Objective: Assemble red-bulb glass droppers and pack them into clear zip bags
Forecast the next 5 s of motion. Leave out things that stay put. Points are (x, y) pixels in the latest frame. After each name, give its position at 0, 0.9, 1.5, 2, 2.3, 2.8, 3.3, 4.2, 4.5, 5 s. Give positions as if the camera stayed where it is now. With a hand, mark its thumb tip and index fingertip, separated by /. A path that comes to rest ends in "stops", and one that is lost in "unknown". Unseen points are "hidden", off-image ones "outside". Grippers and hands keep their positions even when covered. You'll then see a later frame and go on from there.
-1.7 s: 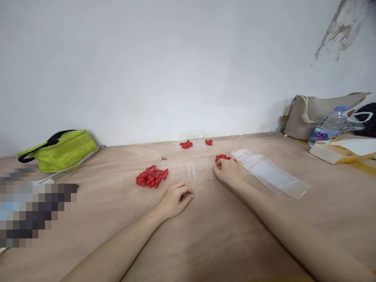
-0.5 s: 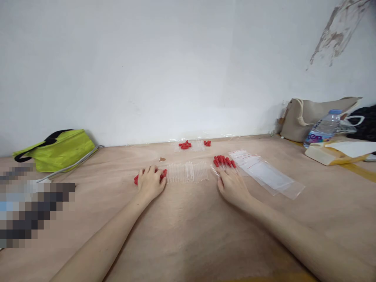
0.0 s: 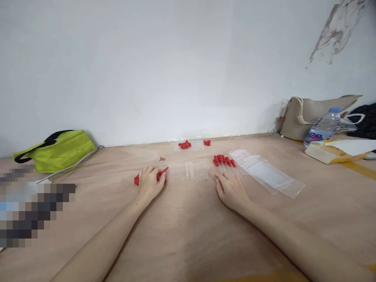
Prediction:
red rubber bulb: (164, 171) (189, 187) (189, 194) (184, 183) (188, 186) (189, 193) (187, 196) (187, 198) (188, 195) (207, 163)
clear glass dropper tube: (211, 175) (202, 184) (198, 193) (202, 184) (199, 186) (198, 191) (197, 193) (197, 196) (198, 195) (216, 171)
left hand: (164, 173)/(163, 173) (187, 191)/(193, 185) (191, 194)/(195, 196) (183, 183)/(184, 184) (187, 186)/(191, 186) (191, 193)/(192, 195) (192, 197)/(191, 197) (195, 199)/(192, 196) (191, 198)/(192, 195) (187, 194)/(188, 179)
right hand: (219, 181)/(214, 177) (210, 187)/(206, 187) (208, 191)/(200, 193) (210, 185)/(205, 186) (207, 187)/(202, 188) (209, 189)/(200, 191) (210, 192)/(201, 193) (201, 195)/(197, 197) (203, 194)/(199, 194) (220, 172)/(218, 172)

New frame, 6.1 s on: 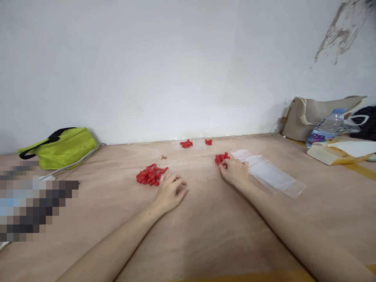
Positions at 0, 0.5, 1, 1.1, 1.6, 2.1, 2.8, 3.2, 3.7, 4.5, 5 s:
red rubber bulb: hidden (164, 170) (166, 170) (174, 175) (191, 187) (191, 189) (193, 193) (190, 194) (192, 191) (222, 156) (223, 158)
clear glass dropper tube: hidden hidden (211, 159) (207, 166) (202, 186) (201, 188) (200, 193) (199, 193) (198, 191) (225, 166) (226, 167)
left hand: (185, 186)/(185, 184) (166, 176)/(162, 178) (167, 176)/(163, 177) (174, 176)/(171, 178) (192, 189)/(195, 189) (194, 190)/(196, 189) (195, 195)/(197, 196) (195, 196)/(195, 196) (195, 195)/(197, 194) (189, 192)/(193, 190) (190, 192)/(192, 194)
right hand: (223, 165)/(223, 168) (217, 167)/(218, 167) (214, 163)/(215, 165) (209, 168)/(210, 170) (210, 187)/(203, 185) (211, 188)/(202, 188) (210, 190)/(202, 192) (209, 192)/(201, 194) (202, 192)/(198, 193) (226, 160)/(226, 163) (224, 164)/(226, 163)

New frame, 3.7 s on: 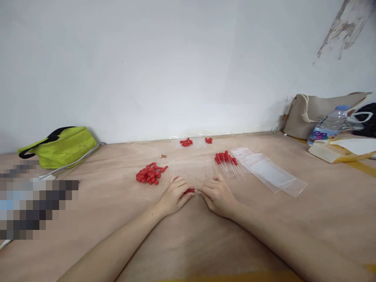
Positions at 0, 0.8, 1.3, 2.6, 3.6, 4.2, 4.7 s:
red rubber bulb: (191, 190) (222, 155) (223, 157) (223, 157) hidden hidden hidden
clear glass dropper tube: (197, 190) (225, 164) (226, 166) (226, 166) hidden hidden hidden
red rubber bulb: hidden hidden hidden hidden hidden (165, 168) (182, 174)
left hand: (194, 193)/(196, 193) (188, 191)/(192, 189) (189, 191)/(191, 193) (189, 192)/(192, 193) (162, 168)/(158, 169) (165, 168)/(162, 168) (180, 175)/(181, 174)
right hand: (201, 191)/(197, 192) (226, 158)/(226, 161) (223, 162)/(226, 162) (225, 162)/(227, 166) (215, 166)/(218, 169) (212, 180)/(206, 177) (210, 184)/(206, 184)

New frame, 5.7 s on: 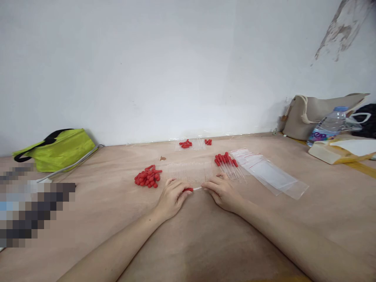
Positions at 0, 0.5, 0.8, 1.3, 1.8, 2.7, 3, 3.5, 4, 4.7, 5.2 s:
red rubber bulb: (189, 190) (191, 193) (190, 193) (190, 196) (190, 191) (214, 159) (213, 160) (212, 160) hidden hidden hidden
clear glass dropper tube: (199, 189) (199, 191) (199, 190) (199, 194) (197, 191) (217, 167) (216, 168) hidden hidden hidden hidden
red rubber bulb: hidden hidden hidden hidden hidden hidden hidden hidden hidden (147, 168) (143, 152)
clear glass dropper tube: hidden hidden hidden hidden hidden hidden hidden hidden (207, 162) (206, 180) (207, 180)
left hand: (190, 191)/(193, 191) (190, 193)/(194, 195) (190, 193)/(194, 196) (193, 197)/(194, 197) (191, 193)/(193, 193) (186, 192)/(188, 193) (188, 194)/(185, 196) (189, 194)/(186, 196) (186, 186)/(182, 189) (152, 167)/(147, 168) (147, 154)/(146, 155)
right hand: (209, 188)/(202, 189) (210, 188)/(202, 189) (210, 189)/(203, 191) (211, 194)/(205, 196) (206, 193)/(203, 194) (216, 163)/(217, 165) (215, 163)/(217, 167) (213, 167)/(214, 169) (212, 167)/(214, 168) (213, 184)/(215, 186) (214, 183)/(214, 185)

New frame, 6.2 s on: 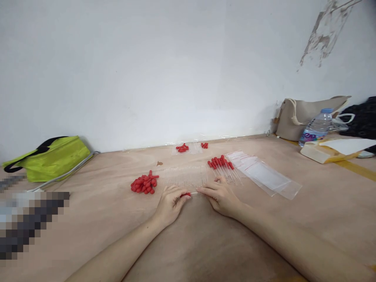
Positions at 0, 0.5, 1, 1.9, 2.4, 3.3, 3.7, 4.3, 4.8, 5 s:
red rubber bulb: (187, 194) (189, 197) (188, 201) (211, 163) (211, 163) hidden hidden hidden hidden hidden
clear glass dropper tube: (196, 193) (197, 195) (196, 199) (216, 169) (215, 170) hidden hidden hidden hidden hidden
red rubber bulb: hidden hidden hidden hidden hidden hidden (149, 173) (163, 160) (186, 193) (187, 194)
clear glass dropper tube: hidden hidden hidden hidden hidden hidden (199, 181) (199, 189) (196, 191) (196, 192)
left hand: (190, 196)/(191, 197) (191, 199)/(192, 200) (192, 201)/(193, 203) (188, 197)/(190, 187) (189, 198)/(191, 193) (186, 196)/(184, 198) (152, 167)/(144, 171) (166, 165)/(165, 167) (188, 197)/(190, 193) (189, 197)/(192, 194)
right hand: (210, 193)/(197, 192) (211, 196)/(201, 196) (208, 200)/(202, 202) (216, 168)/(216, 167) (214, 168)/(217, 169) (209, 172)/(209, 175) (208, 182)/(209, 184) (216, 193)/(203, 190) (206, 192)/(201, 191) (205, 193)/(199, 192)

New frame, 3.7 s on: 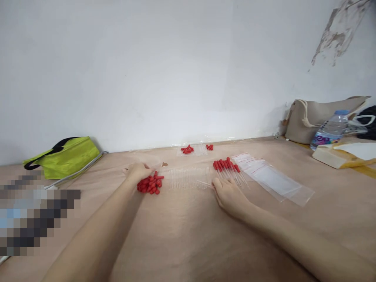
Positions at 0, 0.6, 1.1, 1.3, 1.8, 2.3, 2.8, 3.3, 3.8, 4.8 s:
red rubber bulb: (155, 173) (169, 161) (191, 195) (193, 196) (194, 201) (193, 204) (195, 197) (221, 159) (218, 163) hidden
clear glass dropper tube: (205, 183) (204, 191) (202, 193) (202, 194) (201, 199) (201, 202) (200, 198) (226, 167) (222, 171) hidden
left hand: (159, 167)/(150, 171) (172, 166)/(171, 168) (193, 198)/(196, 195) (195, 199)/(198, 196) (194, 203)/(199, 202) (197, 205)/(199, 205) (196, 201)/(201, 197) (187, 196)/(189, 191) (188, 196)/(189, 196) (186, 194)/(187, 194)
right hand: (214, 184)/(215, 187) (222, 196)/(209, 192) (212, 195)/(206, 193) (210, 195)/(205, 194) (211, 196)/(203, 198) (212, 199)/(205, 201) (208, 199)/(204, 199) (226, 170)/(224, 172) (221, 169)/(222, 169) (213, 174)/(213, 176)

